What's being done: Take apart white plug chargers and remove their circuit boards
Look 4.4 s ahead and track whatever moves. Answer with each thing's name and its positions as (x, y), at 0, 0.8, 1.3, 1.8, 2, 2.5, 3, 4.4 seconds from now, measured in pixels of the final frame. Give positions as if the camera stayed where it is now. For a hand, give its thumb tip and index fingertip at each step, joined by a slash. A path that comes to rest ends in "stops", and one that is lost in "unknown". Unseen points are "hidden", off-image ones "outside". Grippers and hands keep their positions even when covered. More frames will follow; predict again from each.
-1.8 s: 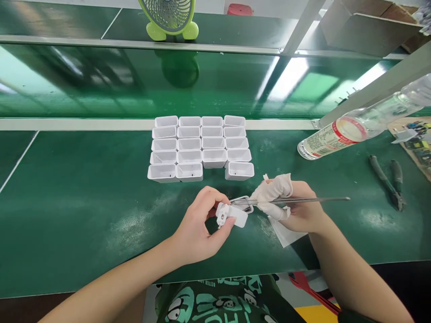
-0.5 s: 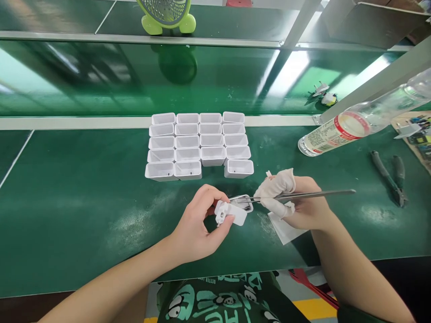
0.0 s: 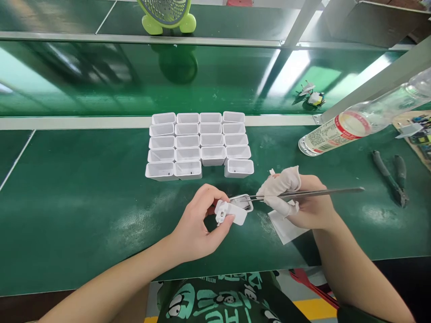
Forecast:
long metal tweezers: (298, 194) (300, 193) (299, 193) (300, 196) (298, 197) (286, 183) (297, 187) (305, 204)
left hand: (230, 217)/(231, 208) (227, 212)/(235, 202) stops
right hand: (266, 211)/(272, 206) (266, 209)/(273, 204) (265, 211)/(271, 205) (265, 211)/(271, 209) (263, 210)/(268, 210) (261, 201)/(270, 197) (266, 199)/(279, 195) (266, 211)/(273, 213)

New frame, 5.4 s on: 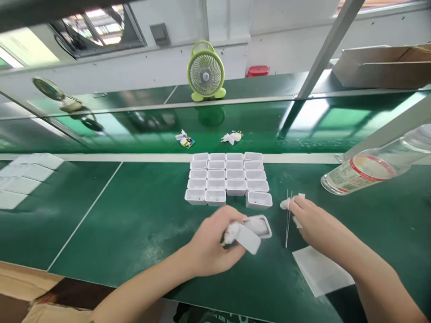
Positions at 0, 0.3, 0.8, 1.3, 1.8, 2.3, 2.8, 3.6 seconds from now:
white plug charger with loose cap: (250, 232) (188, 127) (162, 144) stops
circuit board with white plug cap: (232, 137) (232, 137) (210, 135) (206, 134) (313, 322) outside outside outside
left hand: (240, 233)/(240, 217) (194, 138)/(187, 129) (210, 137)/(204, 132) (208, 135)/(206, 130) (274, 306)/(287, 282) outside outside outside/(296, 320)
right hand: (307, 219)/(284, 208) (304, 218)/(280, 206) (303, 218)/(278, 204) (308, 217)/(281, 201) (293, 239)/(272, 216) outside/(286, 309) outside/(271, 316) outside

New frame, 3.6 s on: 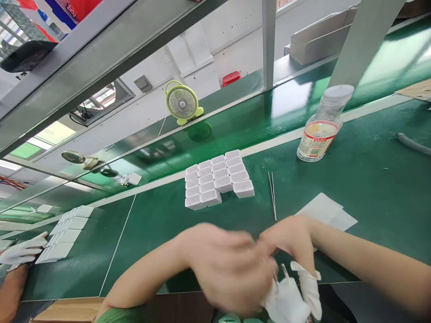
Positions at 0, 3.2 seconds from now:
circuit board with white plug cap: (286, 301) (272, 217)
white plastic charger shell: (243, 188) (233, 222)
left hand: (254, 271)/(261, 263) (252, 243)/(233, 203)
right hand: (349, 313)/(272, 295) (245, 237)/(235, 196)

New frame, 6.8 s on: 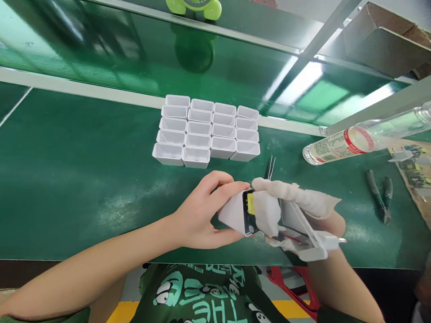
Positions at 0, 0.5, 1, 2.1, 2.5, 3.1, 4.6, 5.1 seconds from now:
circuit board with white plug cap: hidden hidden hidden (230, 189) (236, 192) (232, 194) (231, 191) (249, 193)
white plastic charger shell: (234, 214) (233, 212) (234, 202) (230, 199) (238, 200) (230, 199) (227, 195) (234, 194)
left hand: (244, 227)/(250, 188) (244, 228)/(250, 188) (248, 234)/(249, 179) (230, 193)/(235, 189) (232, 200)/(241, 195) (236, 212)/(236, 209) (221, 204)/(224, 169) (205, 189)/(214, 166)

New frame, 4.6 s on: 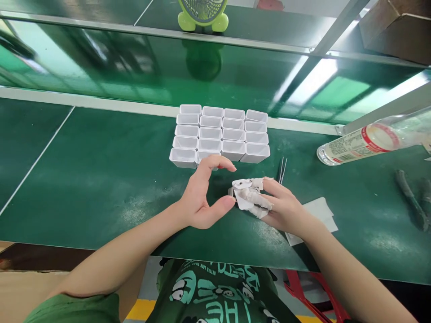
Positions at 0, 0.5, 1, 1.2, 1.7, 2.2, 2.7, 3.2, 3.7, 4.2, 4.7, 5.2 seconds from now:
long metal tweezers: (281, 172) (281, 172) (281, 172) (281, 172) (281, 172) (281, 172) (281, 172) (281, 172) (281, 172) (279, 179) (306, 190) (307, 183)
circuit board with white plug cap: (242, 191) (260, 193) (282, 195) (238, 183) (241, 187) (240, 187) (254, 168) (255, 165) (244, 197) (238, 192) (242, 197) (242, 197)
white plastic charger shell: (238, 196) (245, 194) (253, 192) (235, 188) (248, 190) (246, 190) (262, 194) (271, 186) (250, 192) (242, 185) stops
left hand: (233, 201)/(235, 169) (218, 187)/(225, 167) (218, 187)/(229, 170) (217, 184)/(230, 169) (245, 202)/(250, 174) (245, 210)/(247, 169) (240, 201)/(256, 182) (235, 195)/(252, 187) (244, 214)/(250, 186) (241, 199)/(227, 194) (249, 210)/(229, 201) (249, 209)/(231, 201)

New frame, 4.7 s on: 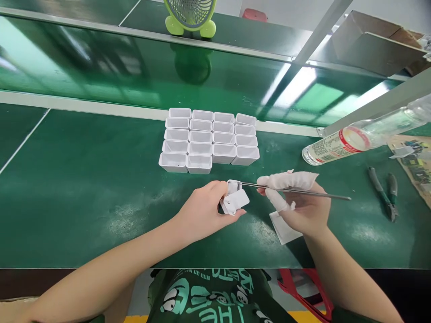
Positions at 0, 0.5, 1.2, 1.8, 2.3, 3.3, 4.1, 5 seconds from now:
long metal tweezers: (294, 191) (294, 184) (282, 180) (284, 177) (286, 178) (297, 189) (295, 175) (251, 201)
circuit board with white plug cap: (234, 200) (234, 201) (235, 200) (235, 200) (236, 200) (236, 200) (235, 198) (266, 174)
white plastic charger shell: (233, 189) (233, 190) (233, 190) (235, 189) (235, 189) (236, 188) (239, 189) (246, 177)
left hand: (242, 213)/(222, 205) (242, 212)/(223, 205) (242, 212)/(224, 205) (240, 210)/(225, 204) (239, 210)/(224, 206) (239, 211)/(225, 205) (230, 208)/(223, 202) (213, 191)/(224, 170)
right hand: (265, 197)/(271, 187) (269, 188)/(273, 181) (263, 183)/(265, 178) (264, 180)/(264, 182) (265, 182)/(265, 182) (269, 190)/(274, 186) (279, 176)/(276, 167) (262, 187)/(261, 178)

